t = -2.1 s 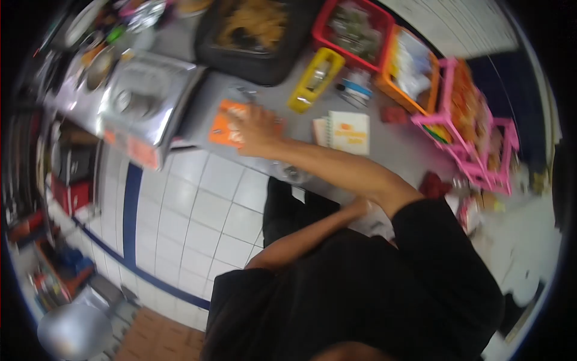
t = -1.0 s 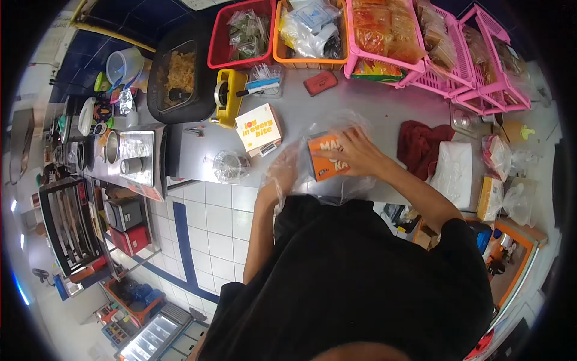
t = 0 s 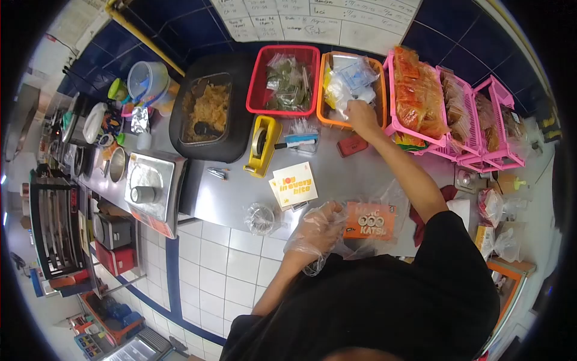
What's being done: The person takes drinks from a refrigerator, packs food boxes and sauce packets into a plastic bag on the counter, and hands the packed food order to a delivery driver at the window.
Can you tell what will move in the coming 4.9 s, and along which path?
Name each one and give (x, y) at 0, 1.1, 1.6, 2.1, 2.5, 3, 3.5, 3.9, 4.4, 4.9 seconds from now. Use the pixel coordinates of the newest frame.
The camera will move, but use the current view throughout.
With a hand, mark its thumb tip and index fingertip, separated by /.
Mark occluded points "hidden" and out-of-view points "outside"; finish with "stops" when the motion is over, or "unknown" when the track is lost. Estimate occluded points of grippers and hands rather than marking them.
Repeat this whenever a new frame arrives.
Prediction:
cream food box with yellow lettering: (295, 184) (295, 184) (295, 184) (295, 184) (295, 184) (295, 184) (295, 184) (295, 184) (372, 207) (359, 215)
clear plastic carrier bag: (362, 221) (372, 220) (369, 210) (373, 207) (374, 209) (374, 212) (364, 224) (364, 229) (357, 232) (367, 230)
clear pack of white plastic spoons: (343, 97) (355, 111) (341, 105) (345, 102) (342, 101) (349, 110) stops
left hand: (340, 222)/(339, 214) (365, 212)/(363, 210) (361, 207)/(358, 206) (360, 207)/(361, 208) (362, 210)/(364, 210) (358, 212)/(351, 208) (350, 203)/(349, 207) (364, 222)/(366, 223) (342, 207)/(347, 210) (368, 220)/(370, 215)
right hand: (346, 111)/(350, 110) (387, 199)/(384, 190) (340, 102)/(340, 97) (347, 118)/(346, 110) (359, 105)/(355, 103) (379, 134)/(374, 125) (391, 211)/(384, 200) (306, 203)/(276, 177) (384, 231)/(362, 175) (360, 231)/(362, 210)

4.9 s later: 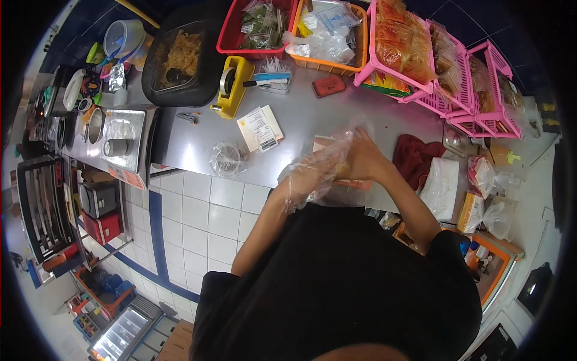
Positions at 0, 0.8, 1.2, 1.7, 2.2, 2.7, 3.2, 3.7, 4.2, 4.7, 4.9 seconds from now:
cream food box with yellow lettering: (333, 156) (336, 160) (336, 160) (336, 160) (336, 160) (336, 160) (336, 160) (329, 155) (318, 148) stops
cream food box with printed label: (260, 129) (260, 129) (253, 132) (363, 149) (377, 164) (379, 163) (379, 163) (369, 164) (357, 154) stops
clear plastic carrier bag: (338, 167) (348, 168) (344, 176) (339, 168) (366, 163) (360, 165) (365, 162) (351, 161) (350, 142) (326, 116) (323, 113)
clear pack of white plastic spoons: (323, 45) (323, 45) (323, 45) (323, 45) (323, 45) (323, 45) (323, 45) (323, 45) (323, 45) (324, 33) (347, 41)
left hand: (338, 154)/(342, 152) (342, 159)/(350, 146) (335, 162)/(344, 156) (322, 136)/(336, 137) (359, 151)/(366, 152) (340, 143)/(343, 151) (330, 134)/(320, 153) (353, 151)/(345, 170) (296, 114)/(296, 133) (305, 125)/(302, 146) (301, 118)/(297, 140)
right hand: (333, 173)/(335, 150) (397, 185)/(382, 174) (267, 145)/(230, 129) (396, 166)/(358, 114) (374, 185)/(366, 143) (393, 199)/(396, 162) (420, 183)/(423, 175) (386, 169)/(373, 167) (429, 151)/(428, 162) (303, 46)/(298, 38) (329, 56)/(329, 55)

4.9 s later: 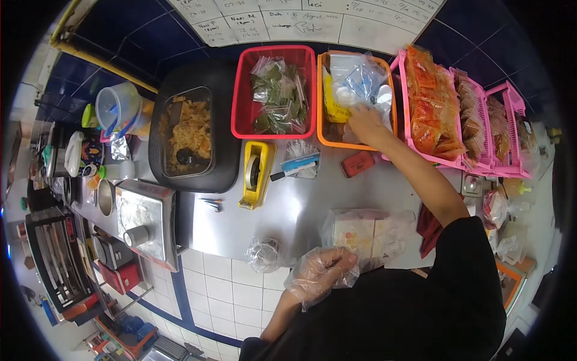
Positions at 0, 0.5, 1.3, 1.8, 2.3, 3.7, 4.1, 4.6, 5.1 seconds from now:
clear plastic carrier bag: (370, 237) (368, 236) (368, 240) (370, 247) (370, 247) (370, 247) (370, 247) (372, 254) (375, 242)
wrapped dark utensil: hidden hidden hidden hidden hidden hidden hidden (389, 258) (375, 220)
left hand: (353, 256)/(348, 271) (361, 256)/(357, 270) (363, 263)/(355, 267) (345, 111)/(346, 100) (341, 109)/(340, 102) (338, 97)/(336, 85) (364, 138)/(342, 120) (339, 266)/(328, 261) (374, 280)/(373, 281)
right hand: (357, 129)/(355, 127) (330, 132)/(335, 125) (343, 116)/(348, 116) (357, 109)/(356, 109) (355, 113)/(354, 112) (323, 110)/(328, 109) (424, 178)/(423, 172) (369, 268)/(365, 265) (392, 216)/(391, 209)

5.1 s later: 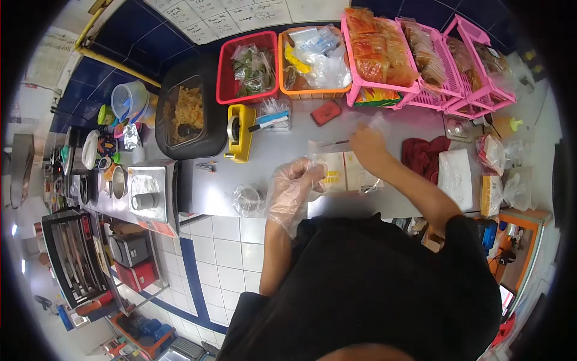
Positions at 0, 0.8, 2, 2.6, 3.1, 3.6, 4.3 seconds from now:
cream food box with yellow lettering: (328, 172) (328, 172) (328, 172) (317, 182) (317, 167) (326, 150) (285, 180)
cream food box with printed label: (362, 173) (362, 173) (362, 173) (364, 178) (346, 191) (325, 183) (334, 180)
clear plastic carrier bag: (344, 170) (355, 173) (340, 171) (335, 178) (332, 173) (324, 179) (309, 178)
wrapped dark utensil: (335, 143) (355, 170) hidden (316, 172) hidden hidden (293, 178)
left hand: (321, 171)/(322, 175) (328, 171)/(321, 162) (363, 162)/(363, 144) (306, 164)/(321, 163) (268, 179)/(272, 161) (290, 163)/(301, 161) (304, 174)/(304, 166)
right hand: (357, 144)/(356, 139) (410, 154)/(412, 140) (329, 161)/(332, 148) (335, 155)/(340, 164) (358, 107)/(355, 130) (327, 137)/(334, 154) (290, 125)/(283, 126)

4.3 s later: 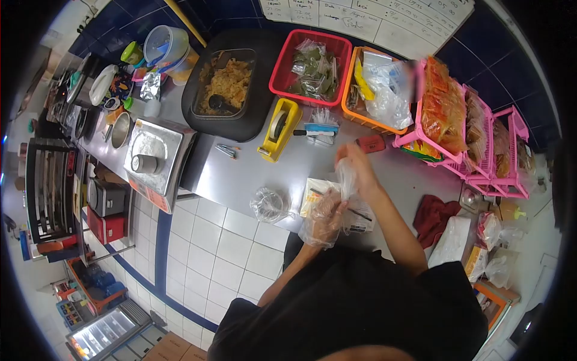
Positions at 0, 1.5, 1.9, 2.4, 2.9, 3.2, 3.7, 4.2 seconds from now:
left hand: (345, 204)/(346, 196) (344, 209)/(345, 203) (344, 211)/(343, 205) (320, 216)/(314, 205) (258, 204)/(260, 192) (257, 207)/(262, 194) (258, 199)/(258, 195) (255, 191)/(251, 187)
right hand: (346, 149)/(337, 146) (359, 198)/(356, 198) (351, 207)/(350, 206) (341, 211)/(347, 211) (342, 211)/(348, 213) stops

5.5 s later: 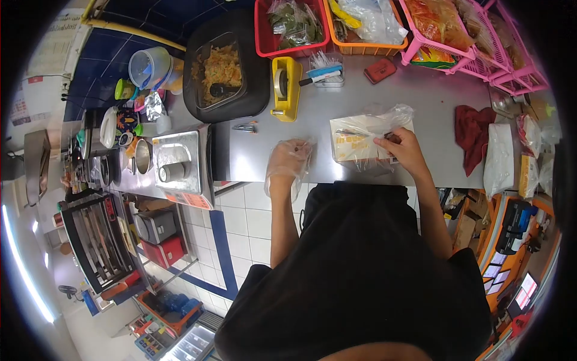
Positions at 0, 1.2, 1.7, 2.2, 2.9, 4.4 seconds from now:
left hand: (307, 146)/(305, 148) (281, 145)/(288, 150) (282, 160)/(271, 134) (332, 144)/(311, 110) (351, 136)/(347, 123) (338, 135)/(327, 130)
right hand: (377, 141)/(381, 139) (377, 141)/(382, 140) (378, 140)/(383, 140) (379, 141)/(381, 139) (376, 138)/(382, 138) (373, 131)/(371, 129)

